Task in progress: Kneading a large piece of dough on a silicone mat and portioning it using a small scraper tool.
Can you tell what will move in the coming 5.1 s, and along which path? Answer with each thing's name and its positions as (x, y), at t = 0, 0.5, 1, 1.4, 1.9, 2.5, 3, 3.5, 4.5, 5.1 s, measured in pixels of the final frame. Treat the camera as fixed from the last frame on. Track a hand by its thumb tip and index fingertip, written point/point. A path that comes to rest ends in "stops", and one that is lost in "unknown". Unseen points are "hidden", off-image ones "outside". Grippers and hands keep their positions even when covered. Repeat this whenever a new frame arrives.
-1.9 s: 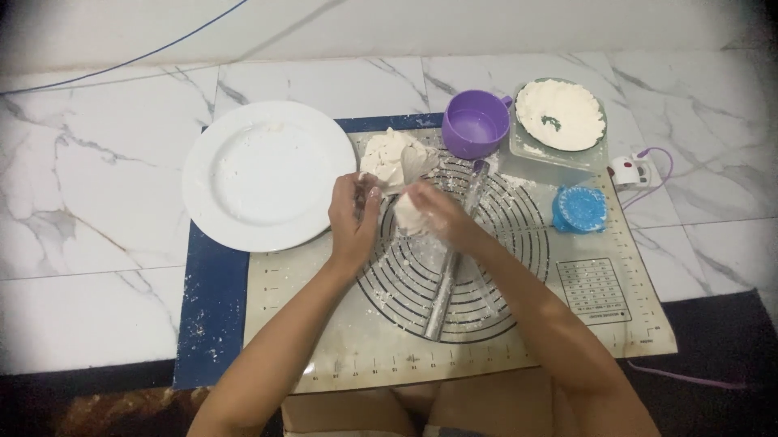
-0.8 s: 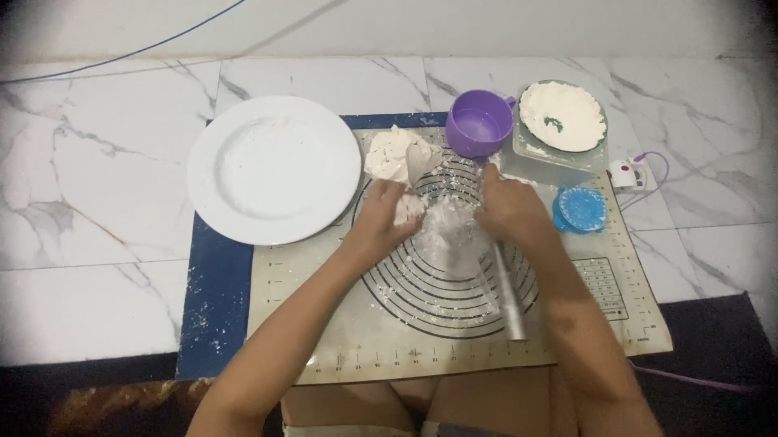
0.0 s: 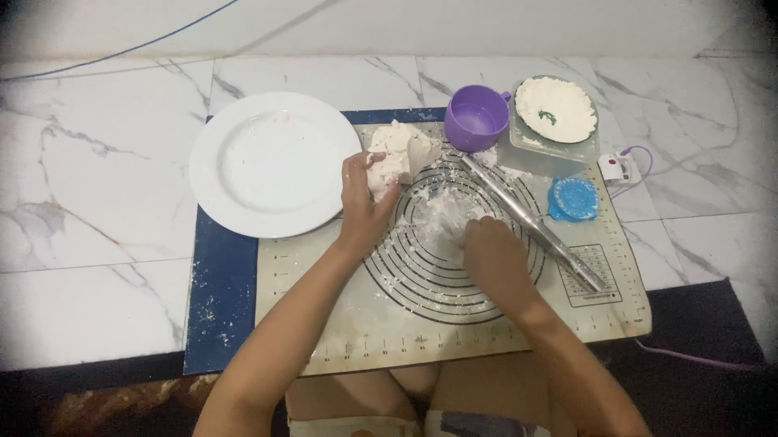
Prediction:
small piece of white dough: (387, 174) (383, 172) (385, 172) (385, 172) (385, 172) (385, 173) (383, 172) (378, 168) (371, 167) (379, 180)
clear plastic scraper: (463, 243) (455, 238) (449, 243) (468, 206) (452, 199) (438, 202) (429, 219) (412, 253) (394, 230) (423, 176)
left hand: (397, 174)/(378, 161) (399, 173)/(378, 156) (398, 172)/(379, 159) (399, 173)/(379, 159) (399, 173)/(378, 158) (399, 175)/(378, 161) (396, 173)/(376, 161) (391, 168)/(370, 156) (386, 163)/(366, 150) (354, 163)/(382, 150)
right hand: (467, 241)/(475, 239) (467, 241)/(471, 239) (462, 238)/(470, 242) (481, 201)/(484, 202) (466, 197)/(469, 206) (451, 206)/(452, 206) (446, 217)/(444, 219) (430, 248)/(426, 257) (407, 225)/(408, 227) (433, 178)/(428, 177)

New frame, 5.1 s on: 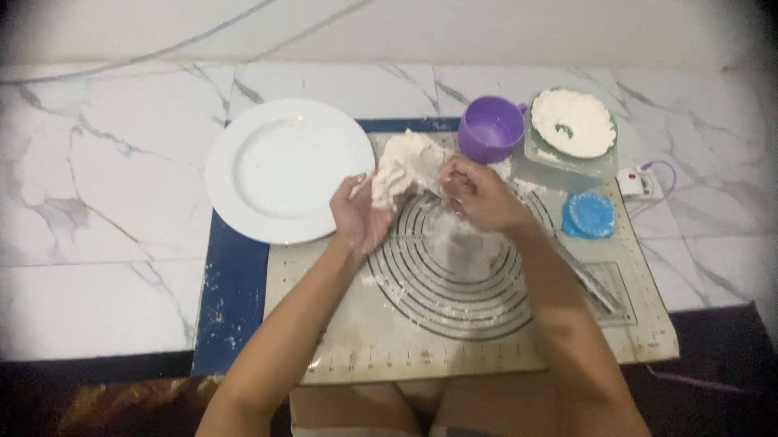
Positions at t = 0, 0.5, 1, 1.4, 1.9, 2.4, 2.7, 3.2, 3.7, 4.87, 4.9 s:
small piece of white dough: (389, 186) (389, 202) (383, 200) (370, 193) (393, 202) (396, 212) (395, 212) (391, 210) (382, 202) stops
clear plastic scraper: (434, 183) (400, 185) (404, 202) (405, 190) (416, 183) (407, 185) (406, 187) (406, 193) (421, 197) (400, 194) (400, 194)
left hand: (365, 169)/(393, 155) (377, 173)/(396, 170) (372, 173)/(390, 170) (356, 167)/(373, 169) (383, 179)/(401, 178) (386, 188)/(402, 190) (388, 187)/(402, 191) (384, 185)/(398, 186) (370, 178)/(389, 175) (366, 171)/(385, 170) (365, 171)/(384, 169)
right hand: (444, 185)/(439, 184) (417, 196)/(409, 187) (407, 205)/(412, 205) (422, 196)/(425, 196) (432, 193)/(425, 201) (424, 193)/(421, 204) (427, 195)/(424, 204) (428, 201)/(425, 199) (444, 199)/(440, 206) (428, 198)/(412, 189) (429, 198)/(412, 189)

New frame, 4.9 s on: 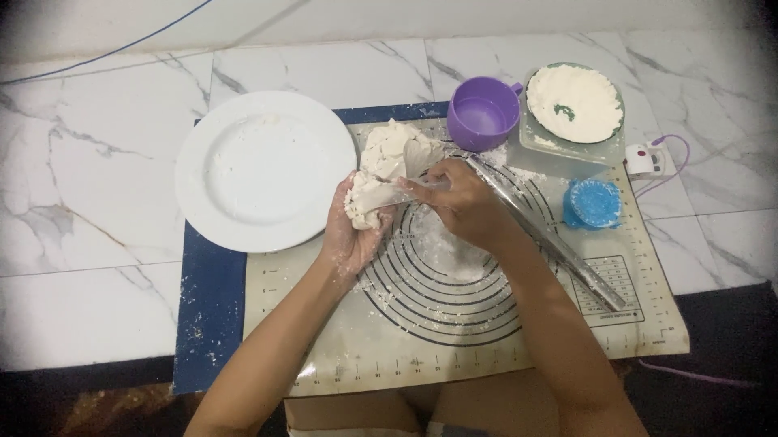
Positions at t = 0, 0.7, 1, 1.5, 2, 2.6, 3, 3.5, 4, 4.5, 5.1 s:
small piece of white dough: (367, 202) (379, 205) (380, 204) (390, 211) (385, 215) (383, 209) (374, 203) (374, 208) (384, 222) (379, 226) (389, 227)
clear plastic scraper: (391, 194) (403, 189) (403, 183) (403, 183) (406, 190) (387, 182) (384, 185) (434, 172) hidden hidden (471, 187)
left hand: (353, 170)/(374, 166) (363, 175)/(388, 172) (365, 171)/(385, 170) (384, 186)/(397, 186) (378, 186)/(392, 190) (373, 180)/(393, 187) (362, 172)/(383, 178) (365, 178)/(385, 177) (364, 176)/(387, 201) (375, 180)/(379, 208) (379, 186)/(392, 174)
right hand: (424, 197)/(404, 188) (419, 189)/(422, 207) (425, 180)/(435, 209) (423, 178)/(439, 208) (428, 185)/(432, 205) (412, 195)/(402, 193) (413, 199)/(404, 196) (450, 174)/(458, 170) (418, 190)/(419, 175) (415, 195)/(407, 188) (407, 216)/(398, 192)

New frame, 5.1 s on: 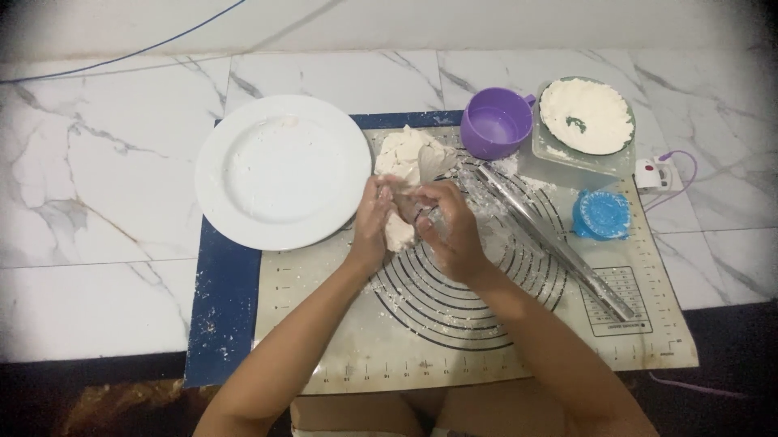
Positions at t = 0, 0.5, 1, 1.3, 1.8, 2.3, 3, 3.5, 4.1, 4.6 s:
small piece of white dough: (399, 231) (398, 244) (402, 244) (370, 283) (393, 249) (392, 252) (391, 262) (416, 218) (411, 214) (408, 210)
left hand: (390, 190)/(402, 179) (318, 202)/(345, 169) (272, 189)/(260, 155) (263, 184)/(243, 154) (269, 177)/(246, 153) (277, 173)/(256, 151) (307, 176)/(287, 154) (411, 233)/(401, 189) (402, 231)/(397, 202) (404, 219)/(397, 206)
right hand: (419, 218)/(410, 196) (380, 250)/(383, 208) (404, 251)/(393, 216) (366, 307)/(350, 269) (386, 272)/(377, 233) (391, 273)/(379, 242) (387, 279)/(369, 250) (414, 243)/(405, 195) (412, 228)/(403, 197) (411, 223)/(402, 194)

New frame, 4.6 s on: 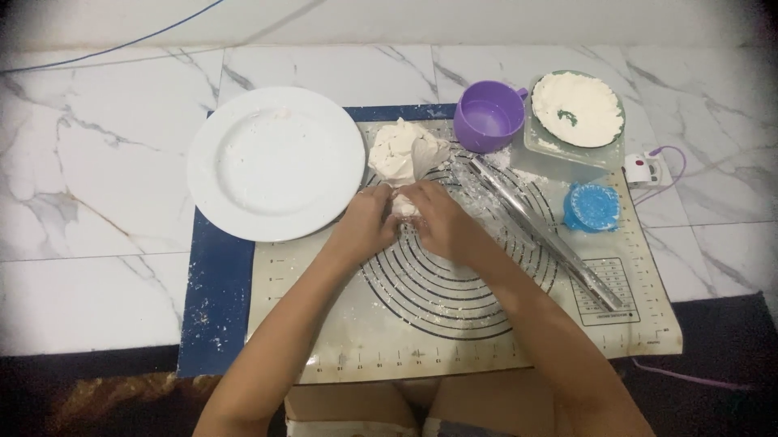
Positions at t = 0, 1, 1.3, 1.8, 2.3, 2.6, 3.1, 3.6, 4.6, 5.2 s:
left hand: (400, 214)/(394, 202) (397, 205)/(397, 194) (396, 204)/(396, 193) (396, 202)/(396, 194) (391, 209)/(391, 209) (407, 220)/(392, 188) (403, 229)/(396, 203) (393, 218)/(394, 197) (393, 207)/(395, 192) (414, 211)/(406, 155)
right hand: (407, 218)/(398, 190) (412, 205)/(399, 189) (413, 203)/(399, 188) (415, 202)/(401, 186) (418, 218)/(404, 187) (430, 227)/(407, 189) (416, 237)/(411, 192) (407, 221)/(406, 192) (419, 204)/(403, 184) (418, 224)/(409, 193)

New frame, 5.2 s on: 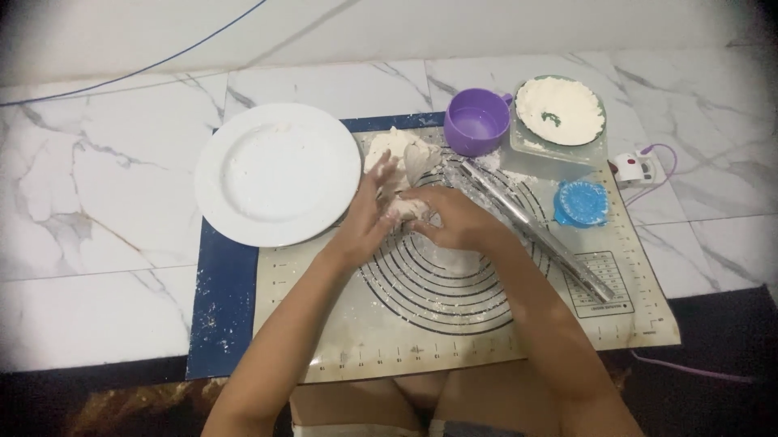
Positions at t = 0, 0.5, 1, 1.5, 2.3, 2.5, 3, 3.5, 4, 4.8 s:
left hand: (403, 207)/(395, 157) (408, 226)/(421, 189) (400, 223)/(416, 202) (408, 220)/(409, 196) (400, 245)/(398, 202) (406, 232)/(401, 200) (403, 221)/(398, 199) (403, 217)/(396, 206) (400, 214)/(396, 206) (398, 232)/(401, 206)
right hand: (411, 222)/(402, 194) (412, 195)/(418, 178) (407, 204)/(409, 198) (421, 185)/(424, 181) (410, 235)/(409, 201) (407, 224)/(406, 202) (411, 216)/(406, 200) (414, 211)/(404, 199) (417, 208)/(406, 198) (445, 226)/(416, 195)

